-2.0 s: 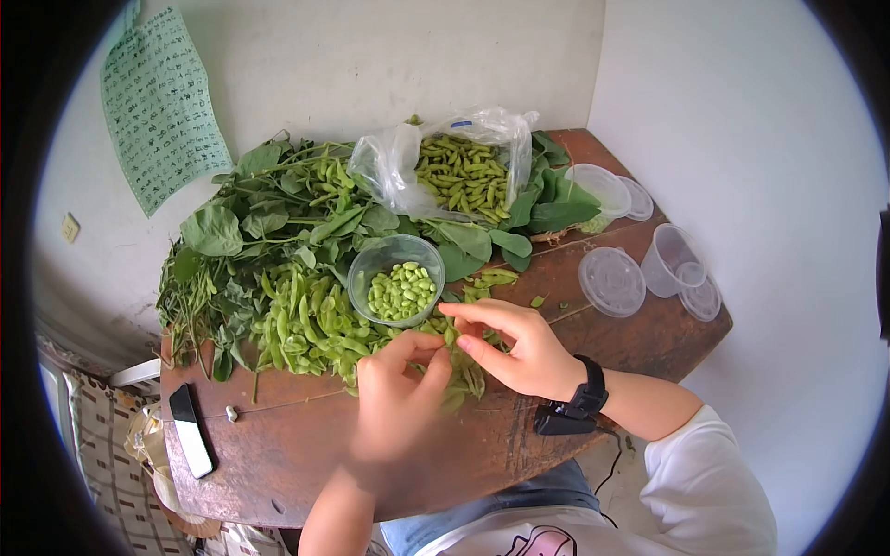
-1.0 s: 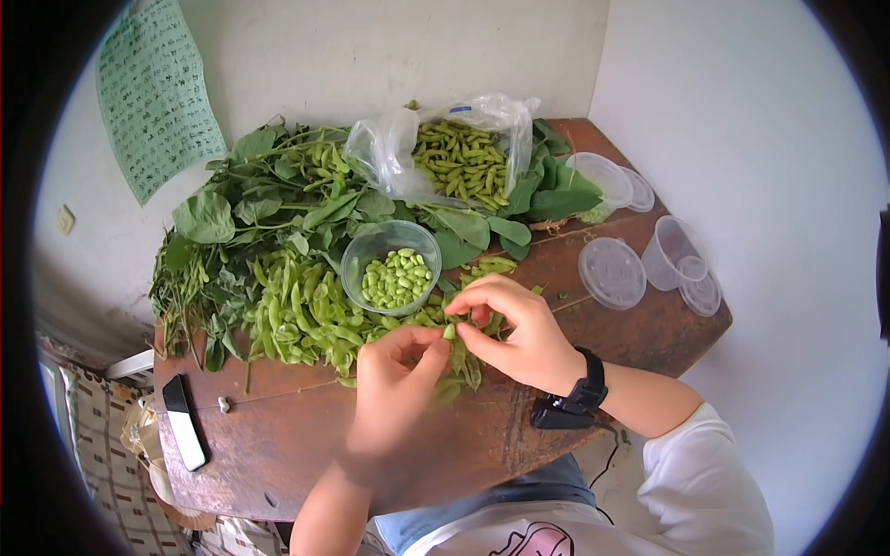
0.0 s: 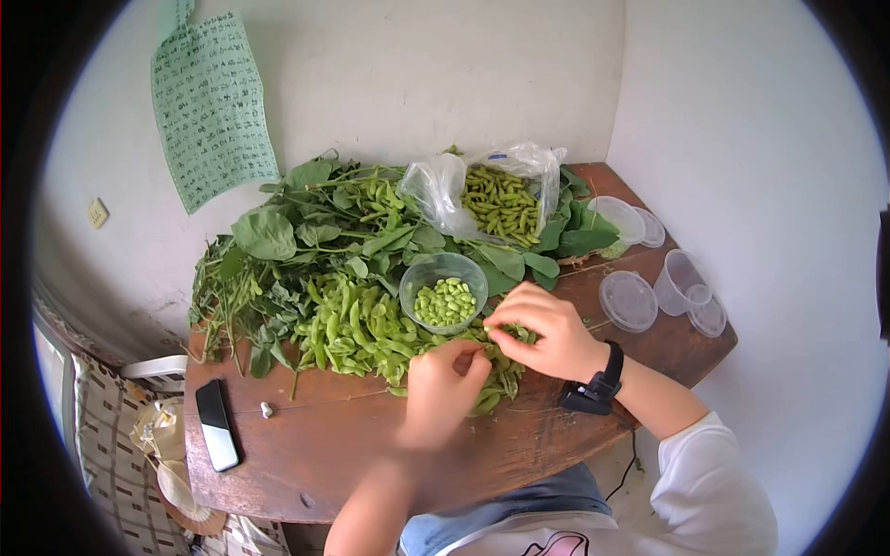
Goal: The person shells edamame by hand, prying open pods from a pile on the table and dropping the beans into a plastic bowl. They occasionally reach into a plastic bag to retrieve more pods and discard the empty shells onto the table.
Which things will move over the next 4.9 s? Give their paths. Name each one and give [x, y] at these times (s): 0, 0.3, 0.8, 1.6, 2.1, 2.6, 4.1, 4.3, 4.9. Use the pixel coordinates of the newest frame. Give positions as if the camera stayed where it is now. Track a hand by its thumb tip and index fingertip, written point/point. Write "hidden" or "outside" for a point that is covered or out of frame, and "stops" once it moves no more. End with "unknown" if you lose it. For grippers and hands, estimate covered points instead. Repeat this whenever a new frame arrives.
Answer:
left hand: [483, 357]/[480, 349] [474, 346]/[469, 337] [471, 335]/[467, 329] [472, 331]/[477, 341] [472, 332]/[477, 340] [471, 333]/[476, 341] [473, 334]/[476, 341] [473, 334]/[476, 341] [461, 325]/[455, 310]
right hand: [495, 336]/[491, 325] [464, 288]/[454, 263] [506, 197]/[506, 194] [504, 207]/[503, 208] [501, 202]/[496, 200] [529, 186]/[525, 186] [522, 194]/[522, 197] [520, 187]/[521, 189] [509, 187]/[508, 192]

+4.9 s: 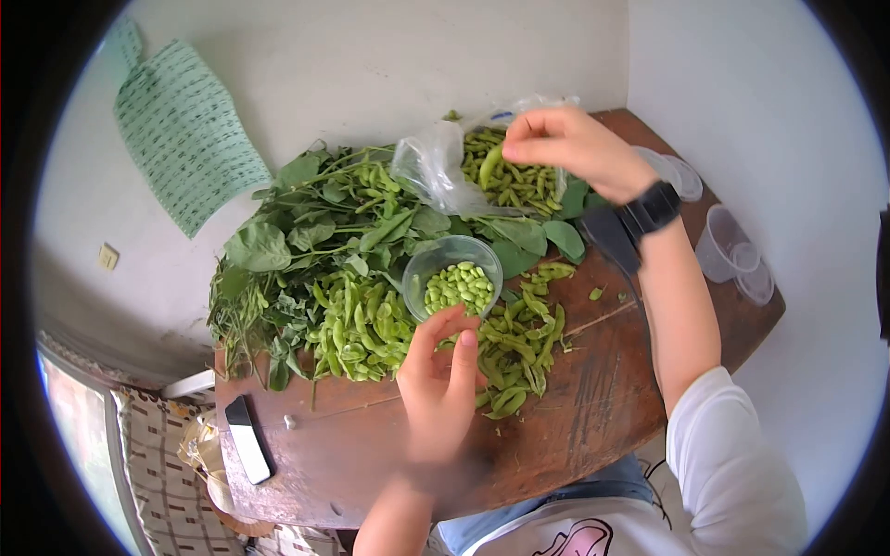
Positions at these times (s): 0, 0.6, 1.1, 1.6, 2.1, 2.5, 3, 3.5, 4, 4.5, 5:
green edamame pod: [489, 164] [506, 339] [515, 349] [515, 351] [517, 354] [522, 355] [517, 351] [512, 351] [508, 349] [516, 367] [505, 350]
left hand: [467, 329]/[461, 309] [492, 347]/[486, 335] [506, 358]/[498, 342] [502, 366]/[501, 347] [514, 366]/[512, 360] [506, 361]/[519, 366] [499, 349]/[526, 378] [488, 344]/[526, 367] [507, 356]/[502, 350] [504, 366]/[509, 363] [501, 362]/[494, 352]
right hand: [507, 152]/[509, 158] [519, 348]/[505, 330] [526, 354]/[518, 335] [525, 352]/[531, 344] [531, 356]/[529, 345] [531, 358]/[526, 344] [530, 354]/[524, 341] [530, 349]/[515, 337] [525, 347]/[515, 334] [531, 368]/[532, 358] [521, 355]/[509, 339]

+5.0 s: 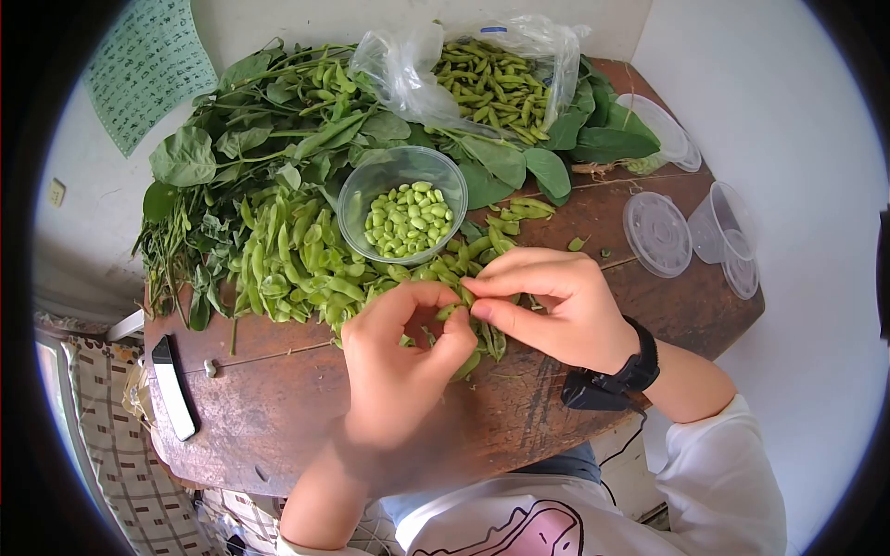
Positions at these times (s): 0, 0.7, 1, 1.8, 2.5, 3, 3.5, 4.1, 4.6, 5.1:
green edamame pod: [463, 302] [478, 312] [477, 312] [467, 300] [460, 299] [459, 303] [468, 295] stops
left hand: [457, 317]/[447, 302] [477, 323]/[464, 313] [473, 327]/[462, 315] [450, 313]/[459, 303] [457, 311]/[453, 285] [452, 311]/[449, 297] [453, 307]/[453, 286] [448, 304]/[452, 286] [455, 297]/[456, 292] [453, 295]/[458, 294]
right hand: [484, 311]/[470, 287] [487, 323]/[484, 291] [488, 325]/[479, 292] [495, 292]/[470, 286] [489, 318]/[470, 296] [478, 333]/[465, 308] [485, 308]/[480, 279] [493, 300]/[474, 289] [491, 294]/[477, 284] [491, 304]/[479, 284]

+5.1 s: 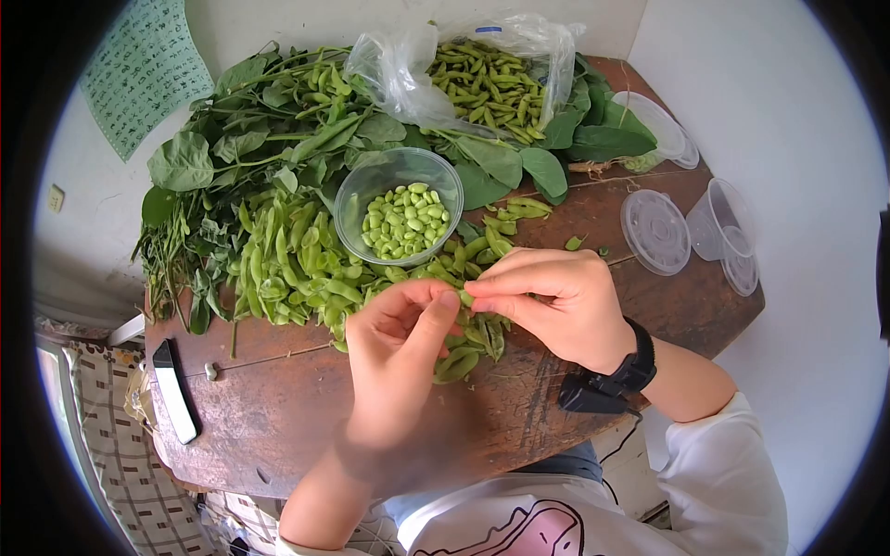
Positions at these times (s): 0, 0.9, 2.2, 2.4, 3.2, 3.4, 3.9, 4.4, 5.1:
green edamame pod: [466, 297] [459, 293] [455, 292] [457, 299] [461, 317] [451, 299] [456, 302] [453, 291] [457, 304]
left hand: [449, 296]/[454, 295] [436, 289]/[445, 291] [455, 299]/[456, 284] [458, 304]/[459, 289] [455, 310]/[473, 321] [453, 305]/[447, 292] [453, 311]/[439, 301] [438, 298]/[440, 295] [450, 309]/[452, 307]
right hand: [487, 304]/[475, 285] [489, 310]/[484, 297] [489, 288]/[473, 272] [485, 294]/[479, 290] [496, 320]/[486, 309] [484, 285]/[470, 268] [471, 302]/[450, 264] [474, 292]/[444, 257] [483, 313]/[482, 292]

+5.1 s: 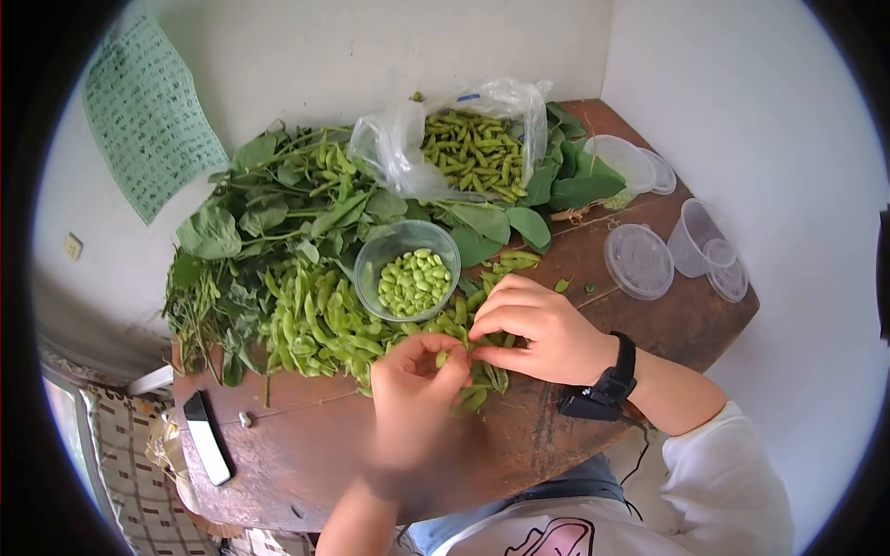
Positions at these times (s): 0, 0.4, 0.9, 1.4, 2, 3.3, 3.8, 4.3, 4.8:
green edamame pod: [462, 347] [476, 329] hidden hidden hidden hidden hidden hidden hidden
green edamame pod: hidden hidden hidden hidden [460, 330] [477, 342] [475, 343] [464, 332] [461, 334]
left hand: [456, 352]/[458, 351] [448, 345]/[444, 342] [451, 346]/[431, 316] [443, 340]/[441, 338] [449, 346]/[428, 315] [464, 356]/[459, 347] [457, 354]/[454, 347] [468, 345]/[460, 316] [458, 351]/[449, 312]
right hand: [484, 353]/[480, 336] [489, 337]/[491, 326] [477, 140]/[471, 131] [479, 149]/[481, 143] [485, 336]/[474, 319] [491, 345]/[496, 339] [495, 353]/[491, 340] [491, 338]/[492, 329] [481, 347]/[478, 332]

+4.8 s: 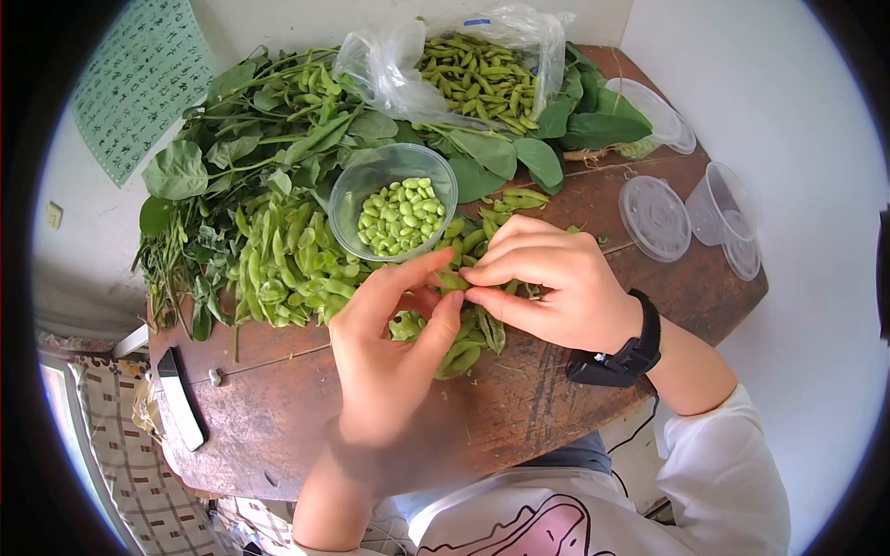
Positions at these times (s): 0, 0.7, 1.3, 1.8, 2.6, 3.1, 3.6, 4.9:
green edamame pod: [455, 281] [462, 304] [469, 280] [467, 285] [478, 285] [472, 246] hidden hidden
left hand: [450, 302]/[441, 253] [451, 324]/[460, 274] [461, 300]/[450, 259] [449, 298]/[446, 281] [461, 299]/[466, 280] [379, 220]/[372, 207] [383, 243]/[426, 258] [452, 295]/[449, 263]
right hand: [478, 299]/[476, 279] [490, 309]/[494, 305] [485, 289]/[496, 281] [483, 292]/[495, 286] [483, 285]/[482, 291] [499, 253]/[494, 243] [537, 185]/[531, 170] [488, 281]/[444, 237]

